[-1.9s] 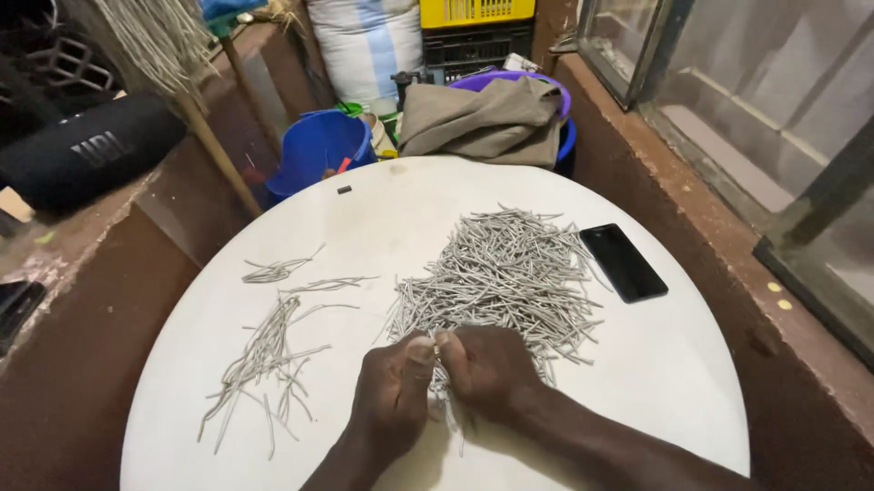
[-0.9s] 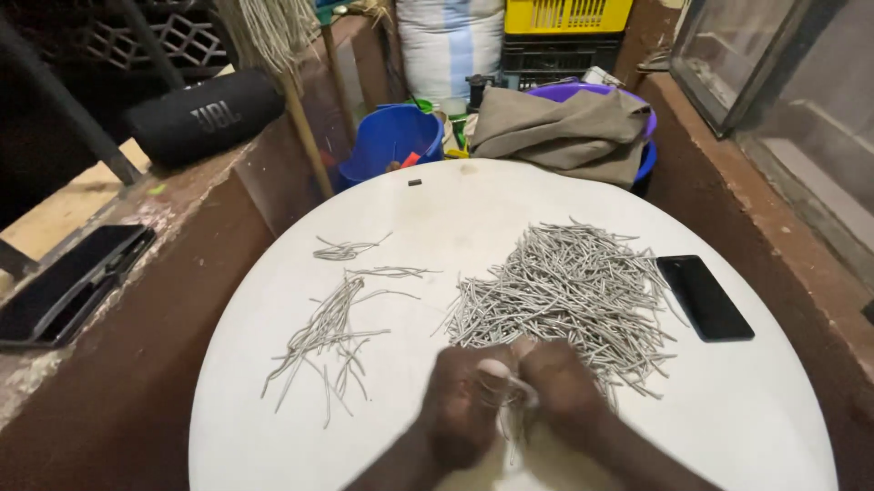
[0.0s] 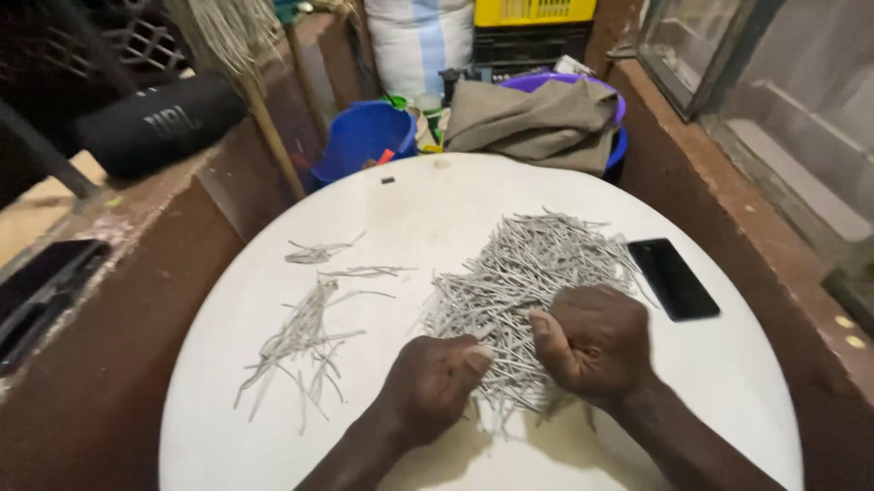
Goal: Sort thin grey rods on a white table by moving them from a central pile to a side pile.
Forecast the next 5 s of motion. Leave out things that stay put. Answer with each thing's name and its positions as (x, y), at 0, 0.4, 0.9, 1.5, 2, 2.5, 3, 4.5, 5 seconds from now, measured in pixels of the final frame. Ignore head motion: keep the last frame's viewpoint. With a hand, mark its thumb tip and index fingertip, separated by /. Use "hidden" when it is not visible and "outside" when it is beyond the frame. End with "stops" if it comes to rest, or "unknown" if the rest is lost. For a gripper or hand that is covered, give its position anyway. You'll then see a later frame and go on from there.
thin grey bendable rod: (508, 322) hidden hidden hidden (476, 357) (475, 369) hidden (537, 306) (475, 354)
left hand: (487, 350)/(458, 389) (461, 341)/(435, 376) (457, 340)/(430, 379) (459, 351)/(434, 393) (445, 324)/(447, 377) (440, 334)/(446, 380) (484, 315)/(477, 289) (369, 282)/(388, 249) (471, 326)/(459, 347)
right hand: (538, 314)/(570, 356) (528, 311)/(551, 357) (523, 321)/(552, 372) (536, 335)/(559, 384) (500, 319)/(512, 369) (486, 326)/(502, 381) (554, 270)/(554, 325) (544, 290)/(537, 305) (476, 357)/(485, 362)

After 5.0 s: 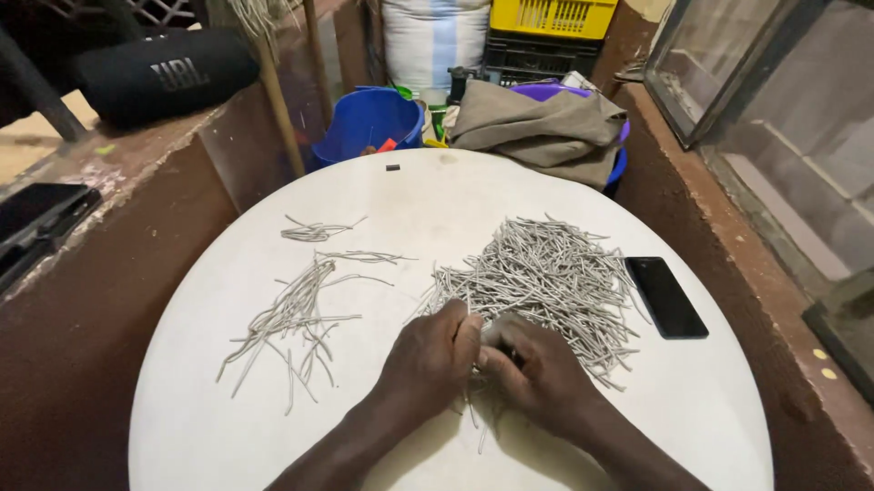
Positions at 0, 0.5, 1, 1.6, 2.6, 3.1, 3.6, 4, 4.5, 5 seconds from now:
thin grey bendable rod: (478, 349) (500, 352) (471, 381) (517, 365) (498, 318) (494, 326) (477, 332) (466, 331) (482, 328) (474, 342)
left hand: (476, 321)/(461, 341) (470, 318)/(457, 348) (476, 326)/(456, 360) (478, 326)/(484, 358) (461, 323)/(480, 342) (452, 330)/(469, 364) (459, 322)/(445, 358) (453, 307)/(445, 345) (457, 325)/(459, 356) (445, 323)/(465, 338)
right hand: (480, 352)/(488, 359) (530, 310)/(527, 311) (478, 385)/(491, 387) (527, 307)/(525, 328) (538, 313)/(523, 335) (532, 315)/(523, 346) (498, 338)/(513, 370) (486, 335)/(479, 364) (501, 325)/(498, 350) (490, 325)/(488, 360)

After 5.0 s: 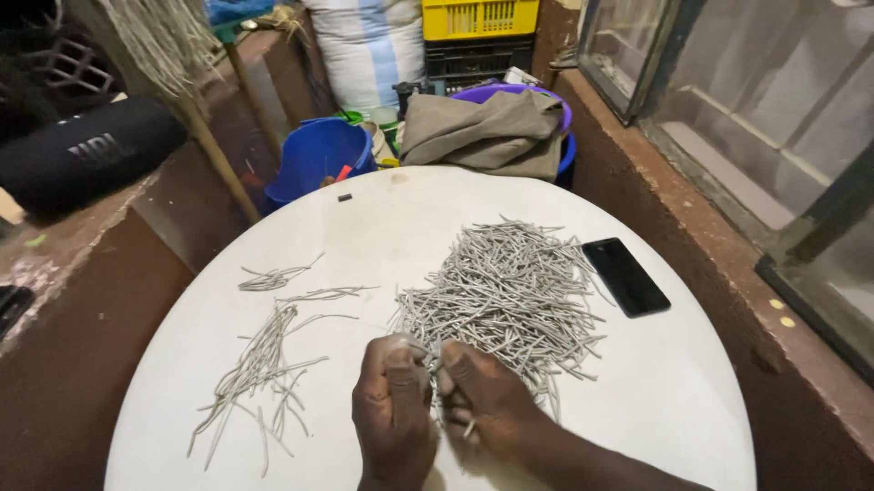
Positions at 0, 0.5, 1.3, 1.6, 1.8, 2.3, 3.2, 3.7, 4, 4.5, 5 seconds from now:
thin grey bendable rod: (434, 363) (452, 343) (423, 346) (448, 337) (421, 334) (448, 351) (423, 318) (413, 315) (411, 305) (402, 319) (407, 316)
left hand: (399, 351)/(424, 361) (421, 352)/(443, 352) (399, 346)/(426, 336) (422, 342)/(446, 340) (402, 334)/(431, 325) (427, 359)/(457, 363) (387, 341)/(355, 273) (397, 331)/(410, 316) (373, 315)/(383, 315) (385, 324)/(387, 293) (391, 331)/(382, 288)
right hand: (448, 342)/(454, 377) (477, 329)/(473, 348) (442, 345)/(433, 376) (479, 327)/(468, 347) (441, 331)/(426, 362) (471, 343)/(469, 363) (455, 301)/(444, 307) (445, 308)/(444, 315) (447, 317)/(439, 297) (430, 347)/(419, 338) (438, 343)/(428, 335)

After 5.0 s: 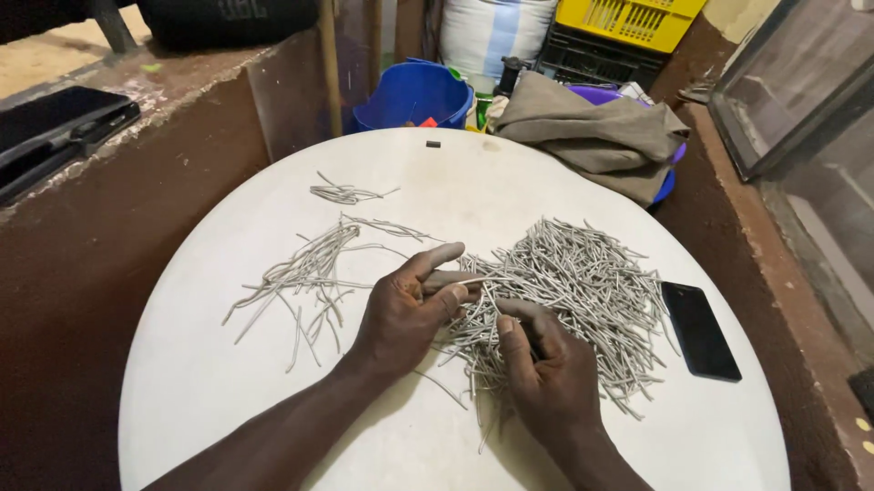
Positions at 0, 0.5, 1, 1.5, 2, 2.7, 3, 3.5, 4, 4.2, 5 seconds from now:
thin grey bendable rod: (483, 284) (512, 292) (505, 308) (556, 300) (546, 310) (515, 302) (521, 317) (518, 318) (528, 327) (531, 322) (510, 308)
left hand: (464, 292)/(464, 247) (473, 300)/(477, 259) (483, 318)/(486, 304) (478, 309)/(489, 291) (495, 322)/(512, 297) (478, 312)/(483, 308) (473, 338)/(489, 331) (505, 314)/(510, 331) (506, 353)/(500, 349) (502, 329)/(502, 331) (497, 312)/(491, 314)
right hand: (507, 322)/(497, 310) (516, 320)/(522, 304) (518, 321)/(513, 320) (549, 314)/(547, 314) (553, 331)/(540, 316) (548, 317)/(519, 344) (555, 308)/(527, 339) (551, 309)/(518, 360) (547, 326)/(580, 373) (566, 304)/(551, 372) (533, 294)/(521, 363)

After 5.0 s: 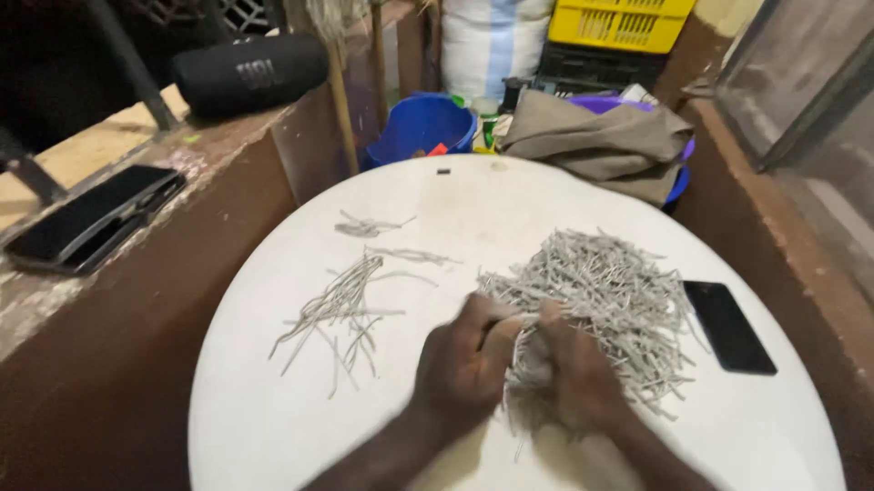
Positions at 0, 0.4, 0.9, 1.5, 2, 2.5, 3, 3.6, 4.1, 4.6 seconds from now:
thin grey bendable rod: (526, 318) (545, 327) (544, 317) (552, 314) (541, 352) (523, 351) (554, 356) (567, 356) (576, 401) (525, 335)
left hand: (512, 322)/(507, 325) (516, 330)/(524, 344) (528, 325)/(544, 282) (546, 335)/(562, 327) (516, 369)/(537, 346) (507, 350)/(491, 366) (533, 366)/(507, 381) (534, 377)/(528, 377) (581, 416)/(560, 424) (514, 357)/(515, 329)
right hand: (547, 303)/(543, 371) (581, 304)/(580, 372) (568, 331)/(533, 325) (561, 323)/(554, 307) (554, 359)/(572, 383) (548, 346)/(540, 372) (575, 307)/(537, 343) (595, 312)/(544, 354) (641, 323)/(591, 381) (529, 340)/(525, 354)

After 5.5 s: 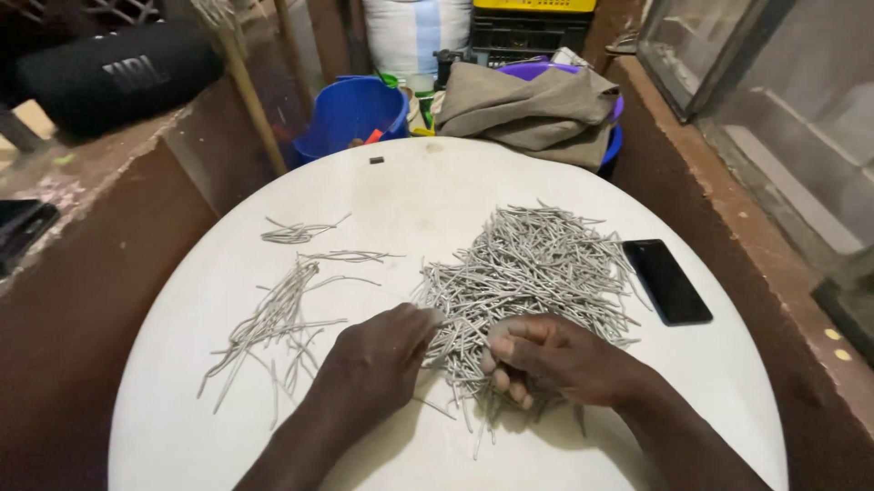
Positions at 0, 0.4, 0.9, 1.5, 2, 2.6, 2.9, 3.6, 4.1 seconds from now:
thin grey bendable rod: (467, 334) (471, 336) (498, 350) (483, 346) (504, 362) (512, 342) (497, 341) (466, 340) (471, 342)
left hand: (423, 339)/(439, 321) (462, 344)/(445, 350) (486, 357)/(468, 368) (469, 352)/(448, 364) (485, 372)/(466, 382) (479, 360)/(459, 374) (513, 403)/(496, 405) (469, 351)/(453, 357) (444, 369)/(427, 380)
right hand: (493, 344)/(493, 375) (493, 311)/(480, 345) (556, 278)/(509, 345) (550, 291)/(508, 331) (618, 280)/(522, 312) (544, 303)/(490, 360) (517, 333)/(507, 373) (480, 331)/(468, 349) (490, 361)/(494, 365)

